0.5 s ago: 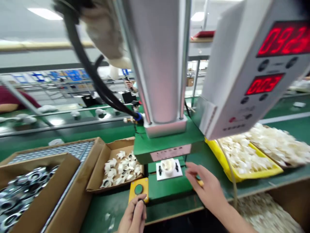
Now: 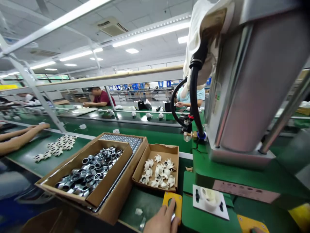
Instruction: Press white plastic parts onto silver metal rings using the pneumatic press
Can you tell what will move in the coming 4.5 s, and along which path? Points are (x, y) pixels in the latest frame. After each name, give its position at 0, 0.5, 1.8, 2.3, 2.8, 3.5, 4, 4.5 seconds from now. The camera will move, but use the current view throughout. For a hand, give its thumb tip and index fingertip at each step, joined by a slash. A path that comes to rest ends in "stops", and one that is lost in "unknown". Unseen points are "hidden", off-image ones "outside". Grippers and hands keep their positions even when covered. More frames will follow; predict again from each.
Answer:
bunch of silver metal rings: hidden (173, 214) (210, 188) (213, 196) (200, 206) (181, 216) hidden hidden
white plastic part: hidden hidden hidden hidden (214, 196) (207, 190) (211, 197) (211, 197)

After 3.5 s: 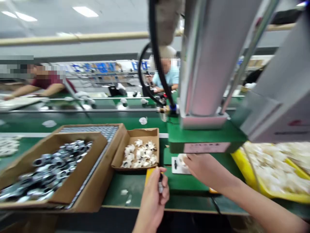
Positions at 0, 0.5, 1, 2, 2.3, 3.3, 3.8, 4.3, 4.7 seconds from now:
bunch of silver metal rings: (161, 185) hidden hidden hidden (177, 164) (183, 180) (173, 184) (165, 189) (159, 192)
white plastic part: (183, 159) (185, 163) (185, 163) (190, 159) (253, 178) hidden hidden hidden hidden
white plastic part: hidden hidden hidden hidden hidden hidden (185, 170) (197, 159) (184, 158)
left hand: (160, 169)/(166, 171) (158, 186)/(160, 180) (155, 185)/(156, 176) unknown

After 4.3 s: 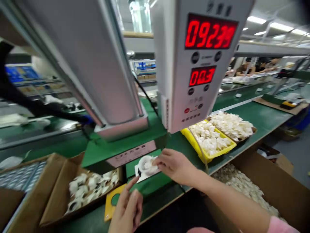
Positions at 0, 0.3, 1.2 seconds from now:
bunch of silver metal rings: (122, 219) (116, 227) hidden
white plastic part: (156, 162) (146, 166) (147, 168)
left hand: (138, 190)/(137, 180) (118, 202)/(123, 194) (103, 232)/(116, 205)
right hand: (159, 167)/(153, 167) (151, 165)/(150, 167) (179, 172)/(176, 171)

